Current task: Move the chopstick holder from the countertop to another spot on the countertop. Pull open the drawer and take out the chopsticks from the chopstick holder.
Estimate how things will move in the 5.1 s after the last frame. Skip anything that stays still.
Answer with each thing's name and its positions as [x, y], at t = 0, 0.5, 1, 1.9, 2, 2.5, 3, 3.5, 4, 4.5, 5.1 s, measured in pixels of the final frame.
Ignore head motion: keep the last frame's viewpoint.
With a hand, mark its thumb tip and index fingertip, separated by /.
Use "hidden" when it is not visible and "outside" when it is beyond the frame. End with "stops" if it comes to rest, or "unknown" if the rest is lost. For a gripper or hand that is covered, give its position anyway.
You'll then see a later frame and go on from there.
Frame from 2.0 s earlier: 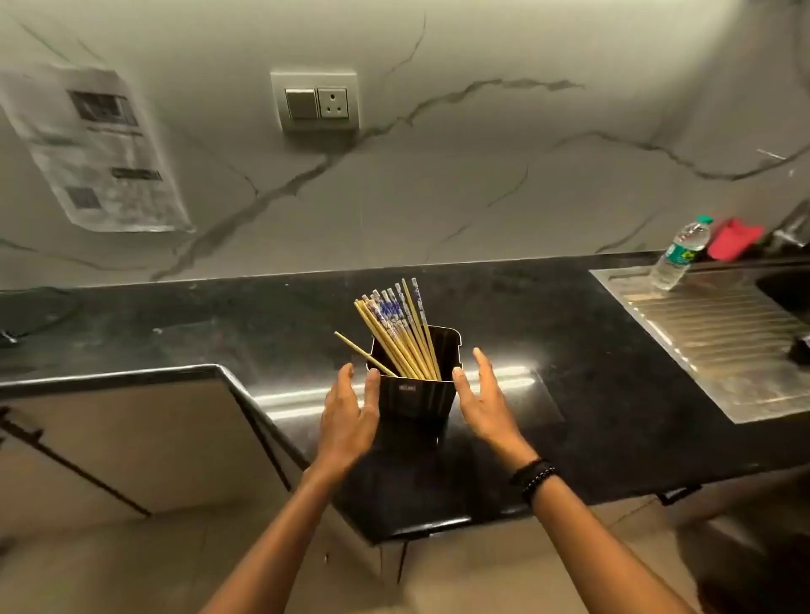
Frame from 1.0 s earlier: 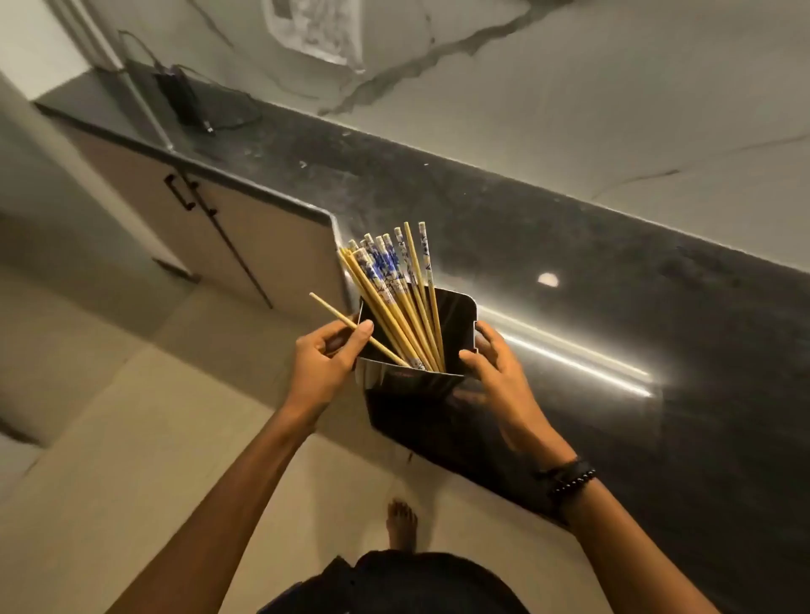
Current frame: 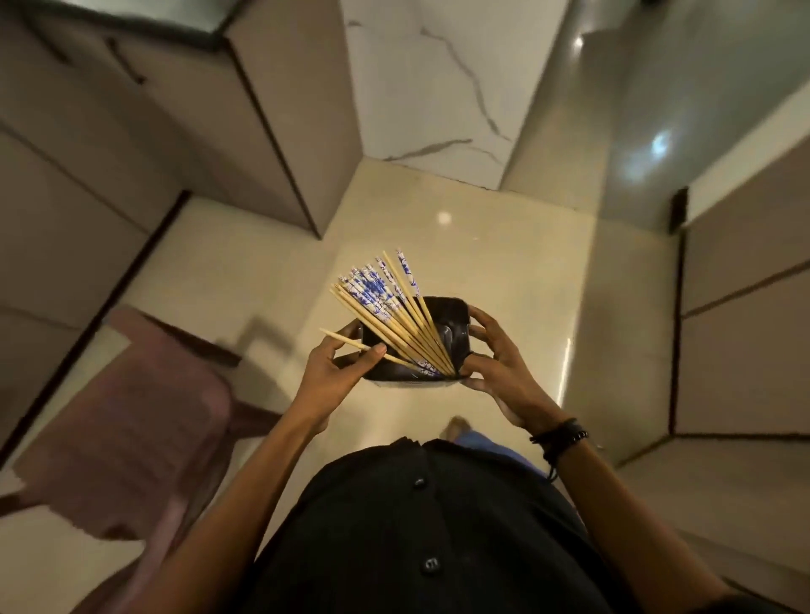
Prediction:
black chopstick holder: [415, 344] [283, 282] [191, 213] outside outside outside outside outside outside stops
left hand: [385, 349]/[375, 329] [248, 293]/[229, 284] [142, 222]/[130, 223] outside outside outside outside outside outside outside outside
right hand: [461, 364]/[462, 308] [315, 269]/[303, 229] [212, 187]/[188, 162] outside outside outside outside outside outside outside outside

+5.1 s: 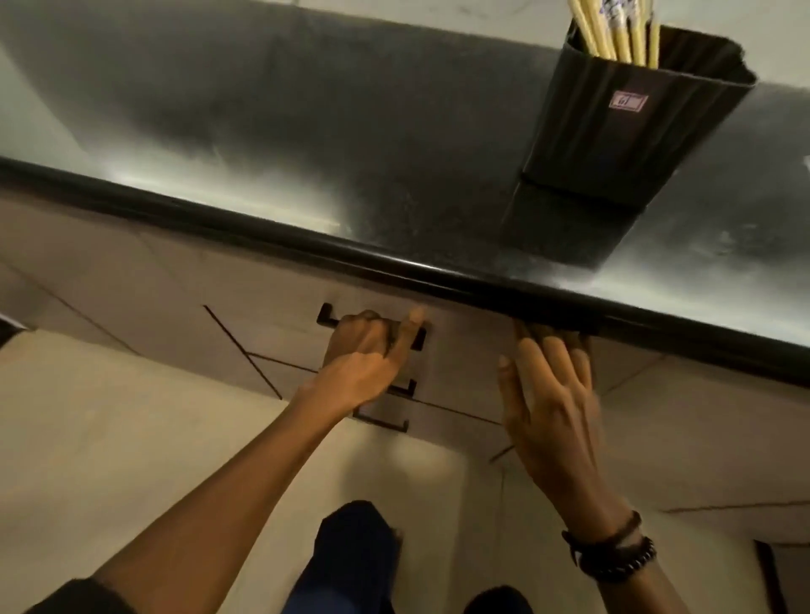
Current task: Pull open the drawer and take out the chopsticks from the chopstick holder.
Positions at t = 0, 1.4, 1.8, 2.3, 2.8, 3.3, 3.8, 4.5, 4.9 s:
drawer with black handle: [373, 339] [380, 365] stops
white slotted storage box: hidden [407, 376] [394, 352] [394, 369] stops
bunch of blue-patterned wooden chopsticks: hidden hidden hidden hidden hidden hidden outside outside [467, 171]
left hand: [419, 315]/[396, 357] [372, 331]/[352, 324] [317, 326]/[302, 303] [384, 245]/[370, 234] [439, 201]/[401, 212] [440, 202]/[402, 213] [438, 200]/[399, 221] [412, 232]/[411, 217] [414, 241]/[446, 239]
right hand: [511, 362]/[510, 362] [472, 410]/[485, 372] [478, 391]/[479, 362] [549, 231]/[560, 245] [637, 33]/[661, 15] [596, 46]/[625, 13] [610, 41]/[631, 21] outside [439, 125]/[435, 95]

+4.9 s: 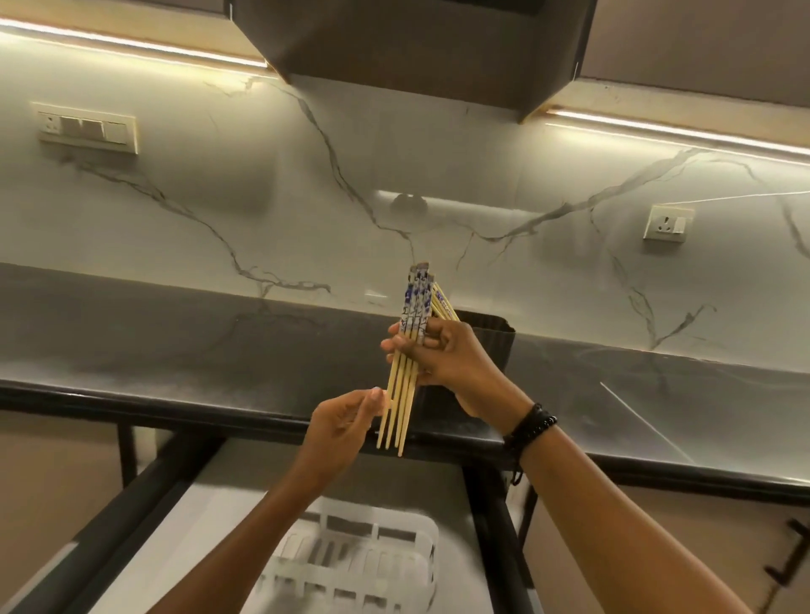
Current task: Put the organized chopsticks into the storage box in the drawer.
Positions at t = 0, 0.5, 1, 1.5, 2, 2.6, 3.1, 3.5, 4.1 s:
bunch of blue-patterned wooden chopsticks: [406, 358] [383, 393] [377, 402] [386, 410] [397, 418] [418, 441] [408, 412] [372, 409] [366, 411]
single blue-patterned wooden chopstick: hidden [411, 392] [518, 294] [503, 309] [497, 320] stops
left hand: [380, 399]/[395, 400] [387, 418]/[392, 417] [379, 422]/[381, 418] [385, 434]/[388, 430] [392, 445]/[396, 442] [404, 471]/[405, 472] [390, 413]/[411, 417] [351, 398]/[365, 396] [350, 399]/[361, 399]
right hand: [394, 341]/[390, 333] [407, 350]/[398, 351] [524, 272]/[521, 275] [494, 301]/[500, 312] [461, 343]/[461, 358] [441, 394]/[434, 387] [456, 393]/[449, 385] [447, 397]/[420, 398] [458, 394]/[423, 394]

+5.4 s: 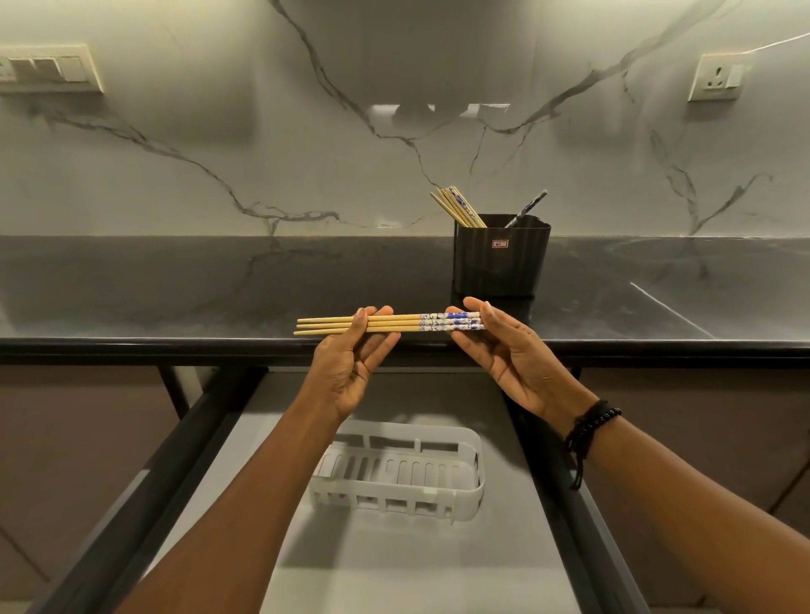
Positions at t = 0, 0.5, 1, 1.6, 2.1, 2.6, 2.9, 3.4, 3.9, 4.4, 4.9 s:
bunch of blue-patterned wooden chopsticks: [390, 324] [391, 328] [395, 330] [394, 337] [396, 355] [395, 429] [383, 459] [386, 467] stops
single blue-patterned wooden chopstick: [523, 213] [523, 213] [523, 213] [523, 213] [523, 213] [523, 213] [523, 213] [523, 213] [523, 213] [494, 194] [475, 186]
left hand: [366, 314]/[377, 312] [359, 316]/[359, 311] [315, 315]/[313, 310] [339, 317]/[341, 317] [351, 331]/[354, 332] [340, 407]/[322, 402] [331, 427]/[321, 419] [355, 402]/[352, 397] [396, 328]/[388, 319] [409, 326]/[389, 329] [411, 328]/[390, 325]
right hand: [483, 307]/[462, 302] [467, 337]/[458, 324] [471, 337]/[461, 323] [463, 350]/[453, 336] [452, 369]/[441, 360] [446, 419]/[438, 416] [427, 454]/[422, 449] [425, 439]/[419, 430] [478, 267]/[480, 260] [491, 188]/[490, 194] [458, 215]/[465, 205]

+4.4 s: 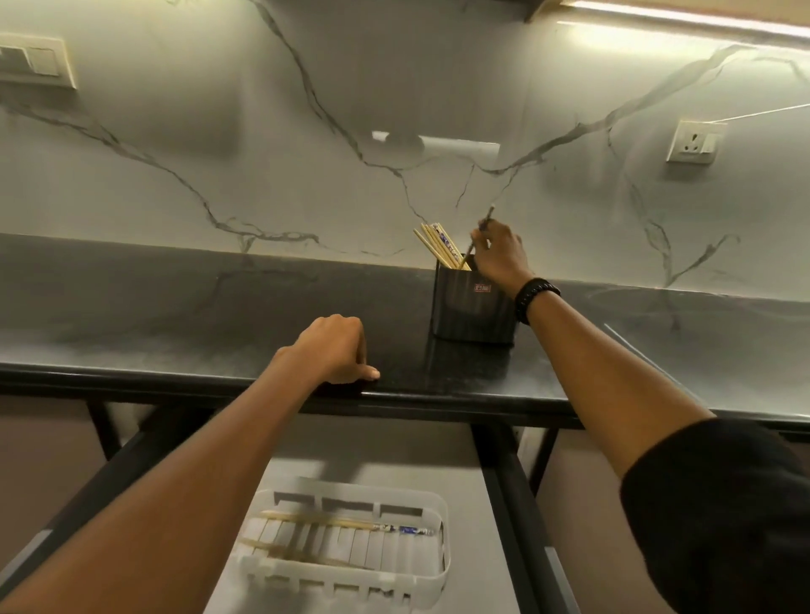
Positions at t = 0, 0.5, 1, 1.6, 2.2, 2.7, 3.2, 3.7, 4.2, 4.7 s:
bunch of blue-patterned wooden chopsticks: hidden [451, 245] [462, 241] [466, 202] [445, 276] [433, 385] [479, 393] [479, 425] [456, 469] [437, 470]
single blue-patterned wooden chopstick: [478, 238] [459, 226] [471, 219] [478, 184] [471, 264] [467, 378] [505, 399] hidden hidden hidden
left hand: [379, 371]/[357, 373] [382, 373]/[359, 368] [381, 371]/[360, 371] [385, 327]/[376, 329] [398, 336]/[398, 331] [398, 388]/[407, 385] [384, 407]/[389, 412] [397, 411]/[402, 388] [379, 387]/[368, 355] [389, 378]/[398, 379]
right hand: [476, 230]/[474, 236] [441, 253]/[448, 243] [447, 236]/[453, 238] [442, 169]/[435, 170] [440, 226]/[426, 221] [456, 326]/[438, 319] [509, 337]/[493, 330] [440, 367]/[426, 376] [413, 395]/[398, 413] [406, 403]/[384, 418]

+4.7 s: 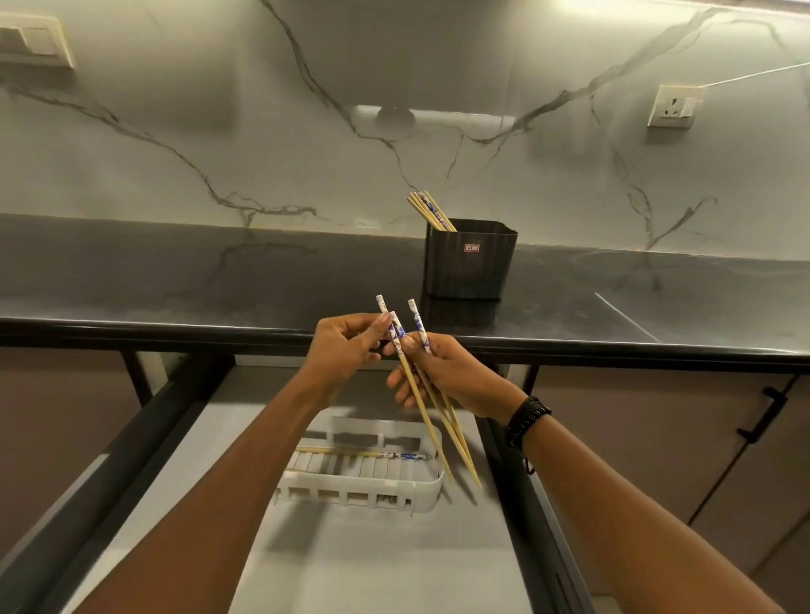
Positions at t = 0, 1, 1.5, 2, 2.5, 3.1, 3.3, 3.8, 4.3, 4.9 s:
bunch of blue-patterned wooden chopsticks: [430, 392] [432, 371] [433, 353] [443, 326] [407, 327] [383, 314] [377, 316] [369, 316] [380, 326] [380, 327]
left hand: [387, 318]/[396, 320] [408, 327]/[418, 348] [418, 363]/[425, 383] [436, 346]/[437, 363] [384, 316]/[391, 308] [359, 304]/[367, 300] [357, 304]/[365, 299] [351, 305]/[357, 301] [352, 310]/[360, 311] [335, 308]/[342, 306]
right hand: [403, 338]/[384, 352] [430, 314]/[420, 335] [455, 307]/[435, 318] [476, 301]/[461, 303] [451, 314]/[432, 311] [487, 303]/[440, 299] [476, 304]/[435, 300] [469, 295]/[443, 304] [446, 325]/[440, 321] [450, 335]/[440, 326]

